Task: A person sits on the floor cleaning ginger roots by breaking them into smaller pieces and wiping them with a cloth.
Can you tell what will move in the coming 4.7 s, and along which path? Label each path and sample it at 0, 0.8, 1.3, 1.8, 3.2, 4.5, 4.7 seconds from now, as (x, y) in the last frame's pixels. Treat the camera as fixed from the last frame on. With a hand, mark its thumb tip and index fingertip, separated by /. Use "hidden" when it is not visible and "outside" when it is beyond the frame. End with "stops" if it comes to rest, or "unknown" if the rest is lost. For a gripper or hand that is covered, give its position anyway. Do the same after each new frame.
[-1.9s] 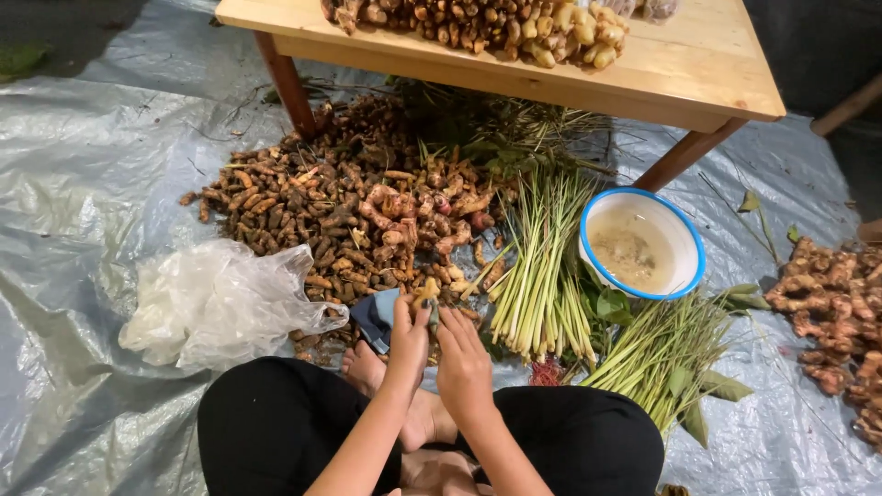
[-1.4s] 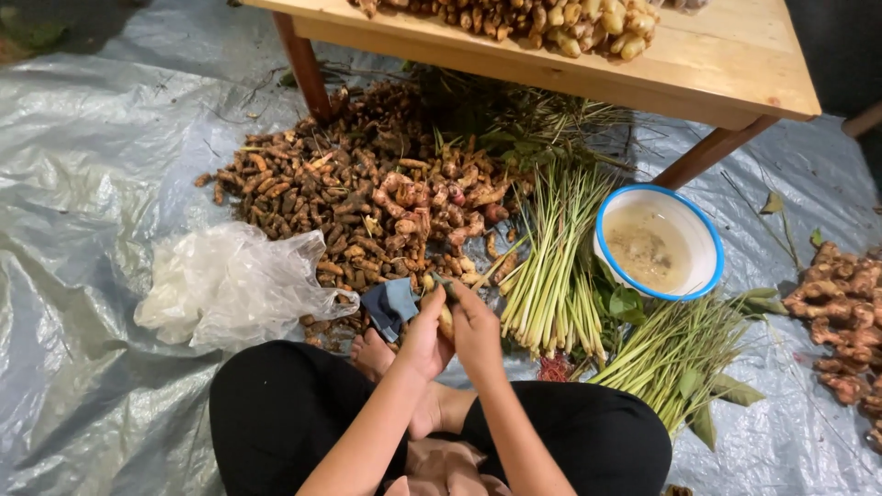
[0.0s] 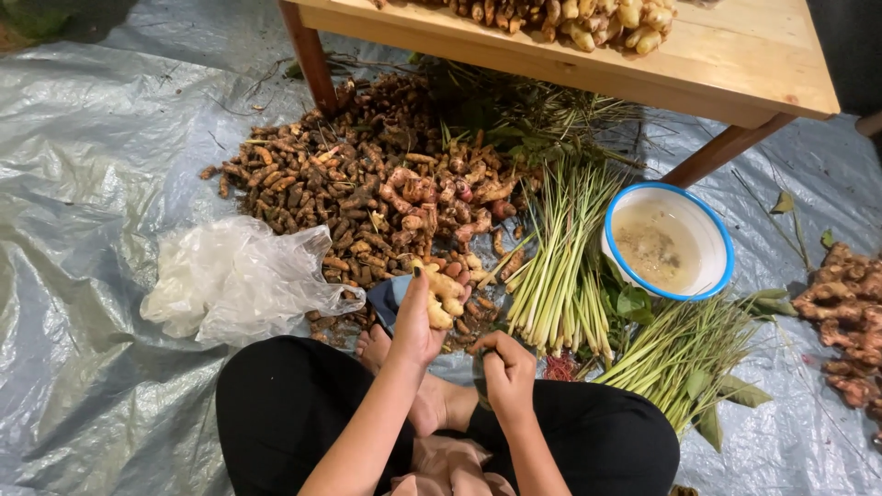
pale yellow ginger root: (441, 295) (453, 290) (452, 298) (470, 298) (481, 309) stops
grey-green wiping cloth: (481, 372) (466, 403) (478, 393) (508, 342) (523, 349) (532, 320) (466, 330)
left hand: (421, 272)/(440, 268) (443, 285)/(460, 270) (429, 280)/(453, 269) (462, 309)/(466, 307) (489, 333)/(471, 318) (486, 335)/(475, 332) (490, 331)/(492, 316)
right hand: (493, 360)/(471, 352) (456, 349)/(457, 305) (475, 333)/(468, 313) (496, 330)/(502, 310) (509, 327)/(509, 310) (542, 317)/(570, 290) (486, 317)/(482, 291)

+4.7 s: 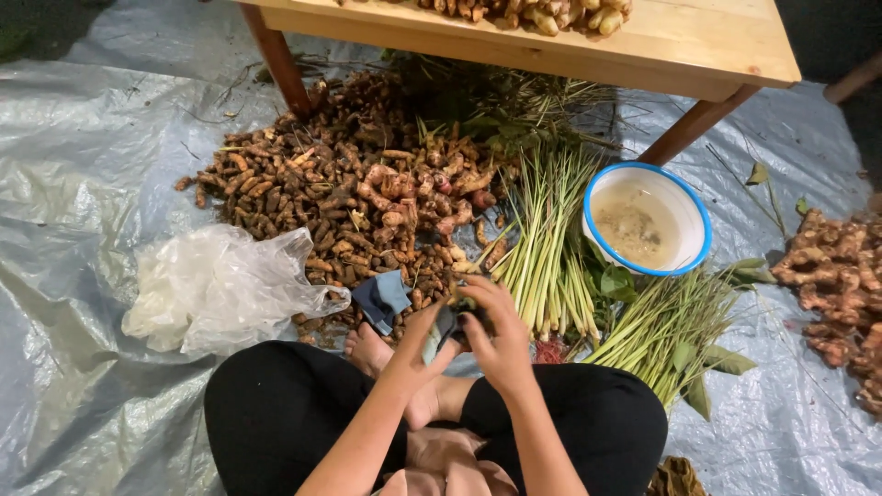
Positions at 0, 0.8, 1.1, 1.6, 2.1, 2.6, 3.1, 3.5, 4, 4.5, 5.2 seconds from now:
pale yellow ginger root: (456, 300) (462, 303) (447, 283) (447, 279) (444, 280) (458, 297) (461, 311) (538, 330) (546, 306) (518, 302) (462, 273)
grey-green wiping cloth: (445, 325) (479, 309) (487, 274) (432, 320) (460, 290) (486, 306) (484, 283) (378, 366) (347, 386) (451, 302) (447, 339)
left hand: (468, 325)/(469, 309) (455, 328)/(464, 295) (453, 293)/(454, 283) (419, 266)/(432, 262) (428, 263)/(444, 275) (419, 251)/(443, 276) (436, 270)/(459, 284) (512, 277)/(521, 307) (521, 257)/(548, 281) (487, 254)/(505, 278) (442, 254)/(456, 250)
right hand: (465, 310)/(459, 285) (482, 286)/(472, 282) (503, 270)/(504, 254) (448, 318)/(426, 302) (459, 296)/(465, 277) (497, 291)/(479, 293) (485, 297)/(472, 313) (503, 265)/(486, 263) (527, 283)/(513, 275) (538, 274)/(527, 260) (460, 340)/(443, 311)

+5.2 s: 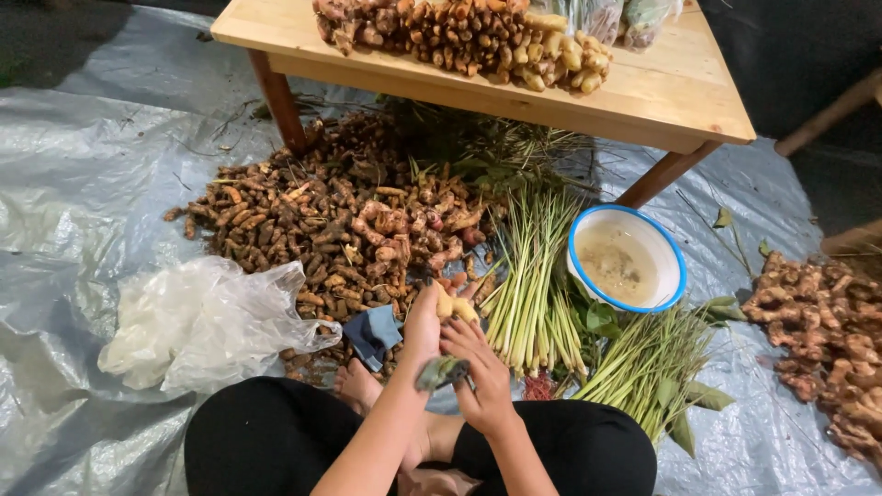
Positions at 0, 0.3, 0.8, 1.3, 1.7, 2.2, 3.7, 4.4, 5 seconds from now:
pale yellow ginger root: (455, 306) (453, 318) (475, 345) (465, 301) (446, 313) (458, 317) (437, 309) (417, 304) (429, 320)
grey-green wiping cloth: (442, 372) (484, 353) (497, 288) (458, 315) (505, 368) (499, 330) (427, 319) (426, 336) (425, 352)
left hand: (435, 287)/(449, 284) (431, 290)/(444, 288) (460, 330)/(484, 310) (457, 317)/(478, 315) (422, 292)/(455, 281) (430, 311)/(467, 285) (418, 310)/(458, 310) (397, 304)/(430, 293) (403, 309)/(421, 306)
right hand: (455, 374)/(438, 344) (481, 348)/(468, 324) (497, 292)/(483, 309) (464, 322)/(464, 289) (506, 376)/(495, 363) (514, 328)/(513, 312) (435, 352)/(430, 330) (412, 349)/(405, 328) (419, 349)/(442, 303)

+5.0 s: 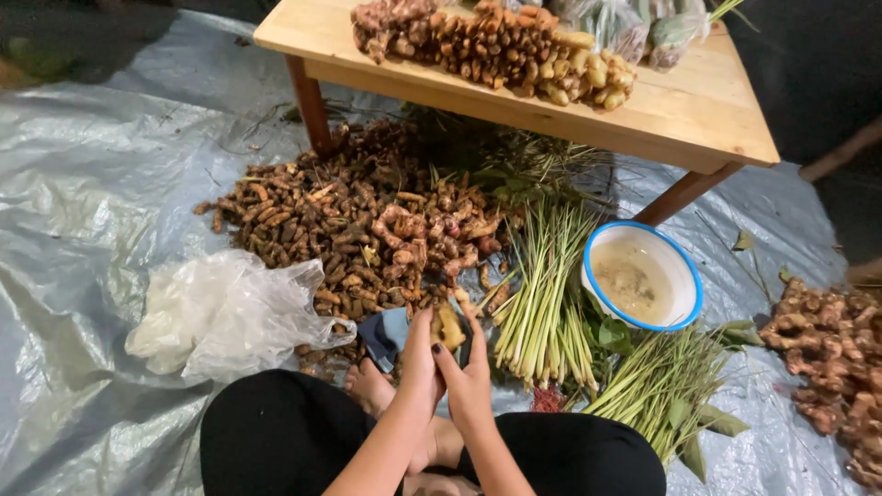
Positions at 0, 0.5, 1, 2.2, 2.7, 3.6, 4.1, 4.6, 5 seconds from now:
pale yellow ginger root: (448, 325) (453, 316) (455, 303) (458, 328) (455, 327) (463, 349) (460, 338) (465, 340) (467, 345)
grey-green wiping cloth: (444, 355) (445, 334) (446, 313) (475, 307) (484, 321) (503, 347) (494, 352) (498, 358) (502, 357)
left hand: (423, 312)/(441, 311) (436, 304)/(463, 297) (440, 301)/(462, 301) (437, 297)/(452, 304) (433, 305)/(453, 300) (424, 324)/(453, 323) (434, 322)/(459, 321) (441, 323)/(465, 320) (448, 324)/(466, 324)
right hand: (438, 352)/(462, 308) (456, 330)/(464, 340) (452, 343)/(450, 317) (475, 319)/(474, 283) (478, 318)/(471, 325) (517, 335)/(506, 310) (473, 346)/(478, 329) (479, 346)/(487, 335) (484, 348)/(489, 339)

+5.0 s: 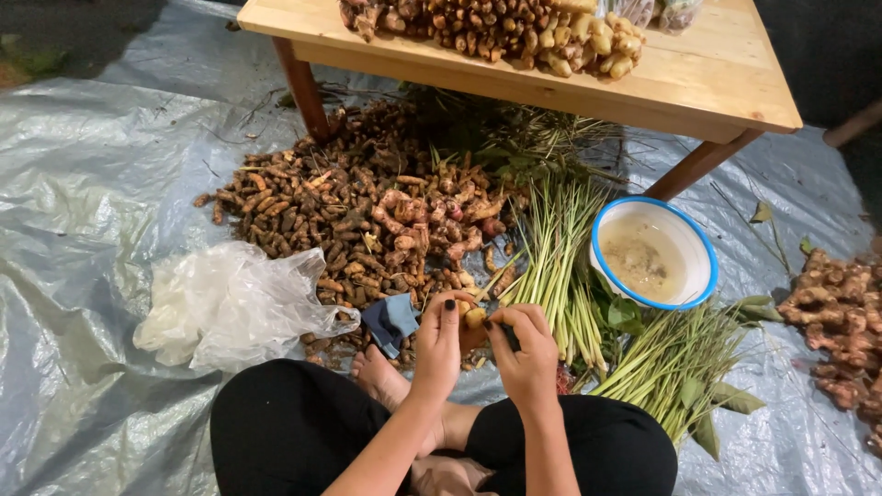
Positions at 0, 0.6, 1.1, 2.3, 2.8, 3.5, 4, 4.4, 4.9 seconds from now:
grey-green wiping cloth: (509, 335) (517, 337) (508, 339) (532, 336) (520, 337) (532, 343) (517, 336) (500, 330) (506, 331)
right hand: (490, 327)/(495, 317) (504, 335)/(500, 311) (490, 325)/(493, 315) (514, 321)/(505, 316) (499, 325)/(497, 321) (516, 329)/(514, 333) (529, 347)/(527, 300) (499, 327)/(488, 313) (490, 328)/(486, 309)

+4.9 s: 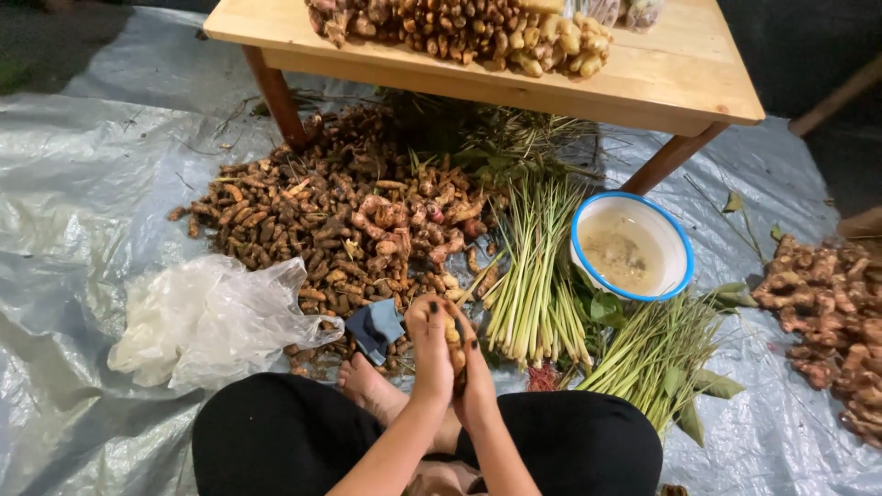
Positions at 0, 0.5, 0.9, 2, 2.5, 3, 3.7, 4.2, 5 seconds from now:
pale yellow ginger root: (453, 342) (451, 331) (472, 290) (611, 33) (593, 29) (569, 35) (569, 35) (569, 35) hidden
grey-green wiping cloth: (481, 340) (487, 340) (491, 340) (625, 70) (617, 61) (502, 257) (446, 374) (465, 369) (526, 315)
left hand: (437, 312)/(440, 302) (448, 318)/(454, 324) (444, 264)/(456, 250) unknown
right hand: (465, 338)/(461, 318) (470, 334)/(466, 367) (515, 308)/(491, 312) (631, 49)/(638, 55) (611, 56)/(616, 52) (510, 254)/(493, 230) (466, 380)/(468, 385) (480, 365)/(468, 354) (533, 322)/(543, 311)

